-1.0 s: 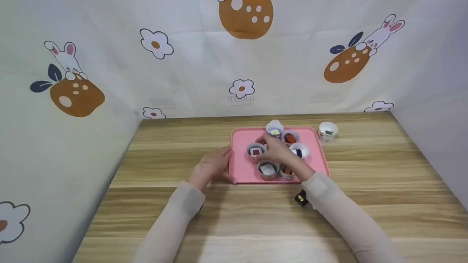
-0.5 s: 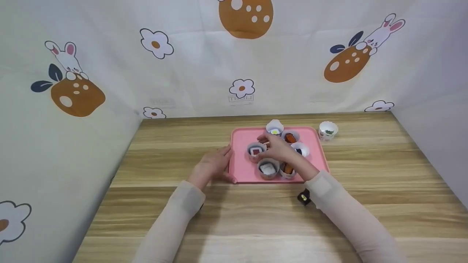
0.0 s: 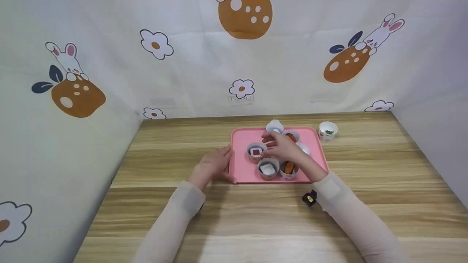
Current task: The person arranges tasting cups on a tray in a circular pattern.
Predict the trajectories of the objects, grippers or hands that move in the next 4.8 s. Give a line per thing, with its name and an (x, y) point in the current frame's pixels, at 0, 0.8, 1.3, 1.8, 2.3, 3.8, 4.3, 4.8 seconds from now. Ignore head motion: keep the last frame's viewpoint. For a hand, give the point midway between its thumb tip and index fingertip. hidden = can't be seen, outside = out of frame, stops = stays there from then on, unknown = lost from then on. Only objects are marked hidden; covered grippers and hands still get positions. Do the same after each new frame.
right hand: (259, 146) (274, 137) (288, 129) (304, 121) (321, 116) (330, 117) (329, 120) (326, 128)

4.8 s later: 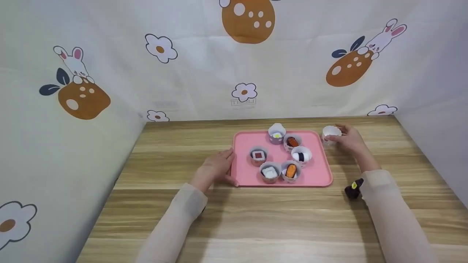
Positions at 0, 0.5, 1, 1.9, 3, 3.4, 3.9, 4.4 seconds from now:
white paper cup with green-topped sushi: (331, 134) (331, 135) (332, 134) (329, 132) (316, 128) (309, 128) (297, 127) (283, 127)
right hand: (329, 132) (329, 136) (329, 133) (326, 131) (313, 127) (305, 127) (294, 127) (280, 127)

